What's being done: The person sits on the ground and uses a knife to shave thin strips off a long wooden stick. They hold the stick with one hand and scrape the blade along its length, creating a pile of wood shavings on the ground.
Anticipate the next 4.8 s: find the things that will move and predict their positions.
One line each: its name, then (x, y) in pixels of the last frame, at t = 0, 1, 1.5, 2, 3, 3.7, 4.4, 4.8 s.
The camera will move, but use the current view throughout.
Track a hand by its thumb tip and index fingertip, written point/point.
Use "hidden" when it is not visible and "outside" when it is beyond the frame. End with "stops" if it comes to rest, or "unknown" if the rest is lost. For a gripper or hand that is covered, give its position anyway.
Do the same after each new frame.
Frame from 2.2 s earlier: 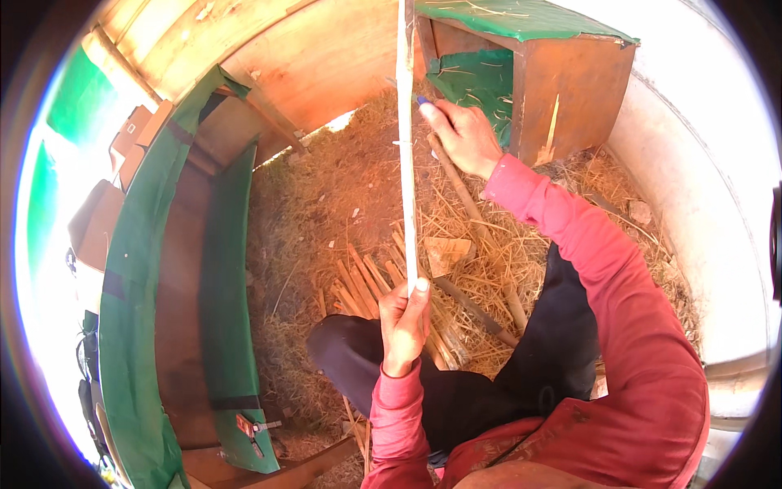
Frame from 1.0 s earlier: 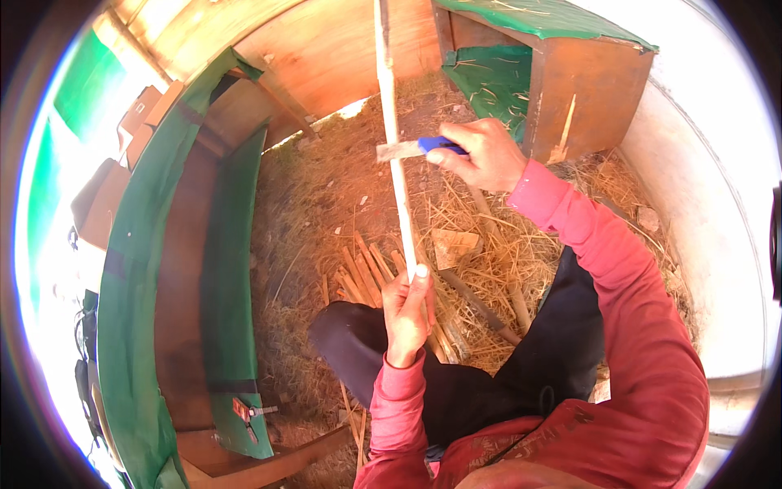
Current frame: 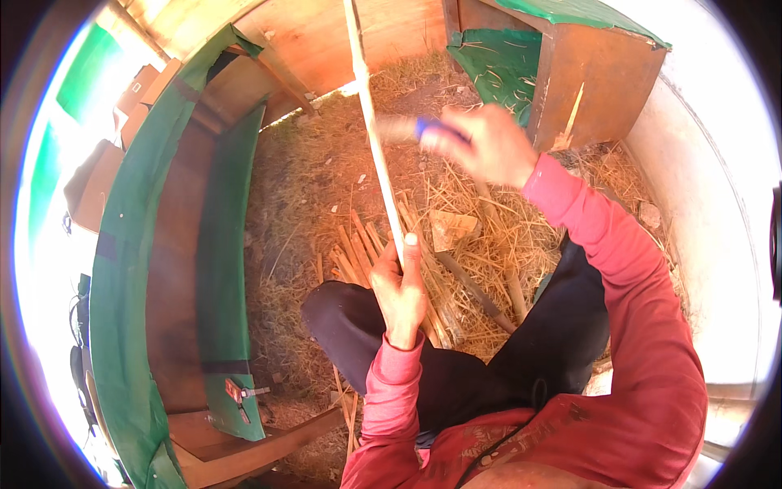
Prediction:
long pale wooden stick: (373, 134) (391, 141) (396, 133) (391, 140) (499, 171) (456, 184) (479, 195) (483, 201)
blue-handled knife: (423, 130) (421, 117) (440, 74) (411, 125) (537, 153) (502, 274) (507, 235) (505, 194)
left hand: (412, 237)/(420, 261) (394, 262)/(407, 302) (396, 257)/(409, 299) (395, 253)/(409, 294) (503, 324)/(493, 339) (498, 330)/(494, 351) (468, 321)/(502, 322) (474, 307)/(443, 273)
right hand: (431, 145)/(453, 135) (423, 130)/(438, 127) (438, 89)/(459, 98) (415, 139)/(443, 133) (501, 169)/(512, 160) (514, 244)/(515, 244) (477, 257)/(478, 263) (475, 205)/(472, 216)

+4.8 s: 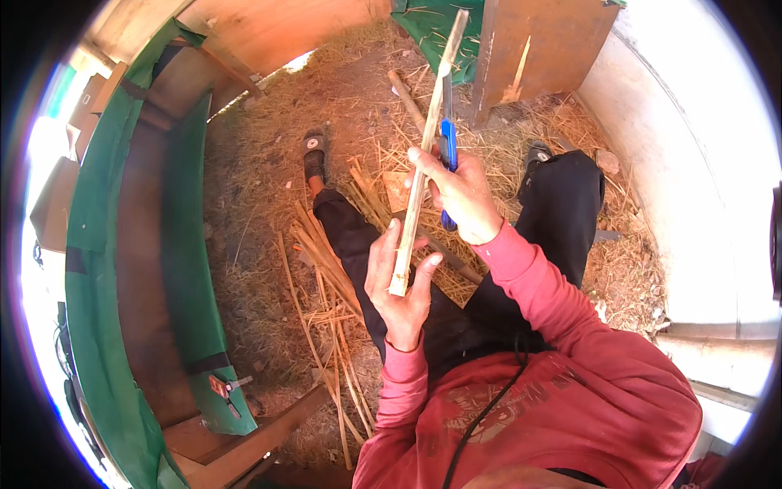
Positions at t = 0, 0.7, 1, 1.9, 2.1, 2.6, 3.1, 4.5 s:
long pale wooden stick: (428, 147) (271, 270) (331, 214) (265, 101) (252, 108) (233, 135) (285, 95) (312, 148)
blue-handled knife: (448, 137) (335, 238) (421, 142) (423, 80) (408, 96) (373, 141) (518, 114) (445, 168)
left hand: (432, 253)/(396, 222) (302, 250)/(296, 242) (259, 262)/(250, 240) (127, 108)/(143, 95) (125, 104)/(147, 94) (143, 127)/(161, 115) (231, 50)/(286, 88) (229, 104)/(255, 107)
right hand: (419, 150)/(418, 162) (389, 263)/(401, 213) (431, 155)/(431, 147) (428, 95)/(431, 90) (400, 121)/(408, 106) (366, 157)/(376, 148) (495, 136)/(490, 122) (426, 193)/(413, 193)

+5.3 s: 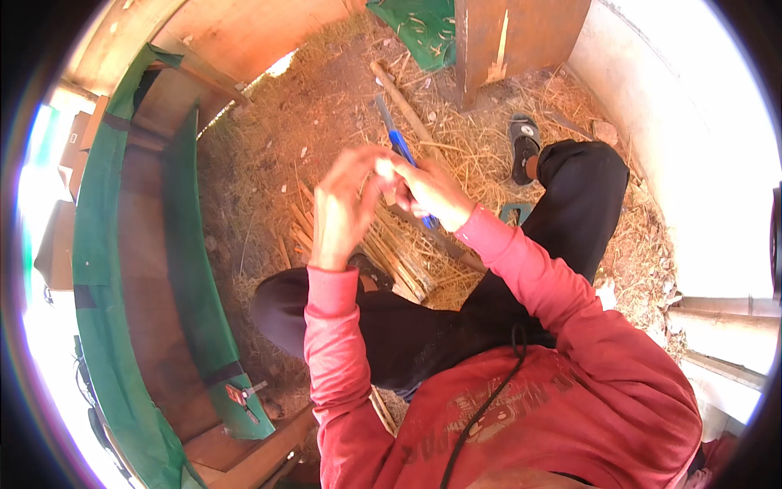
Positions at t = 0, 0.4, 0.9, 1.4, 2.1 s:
long pale wooden stick: (386, 170) (368, 160) (353, 180) (360, 202) (367, 203)
blue-handled knife: (398, 143) (420, 157) (452, 151) (445, 156) (448, 161)
left hand: (385, 176)/(386, 157) (340, 161)/(326, 149) (311, 195)/(302, 186) (325, 207)/(316, 193) (333, 212)/(324, 200)
right hand: (390, 158)/(390, 187) (418, 171)/(409, 176) (450, 162)/(440, 171) (444, 166)/(434, 173) (447, 173)/(438, 183)

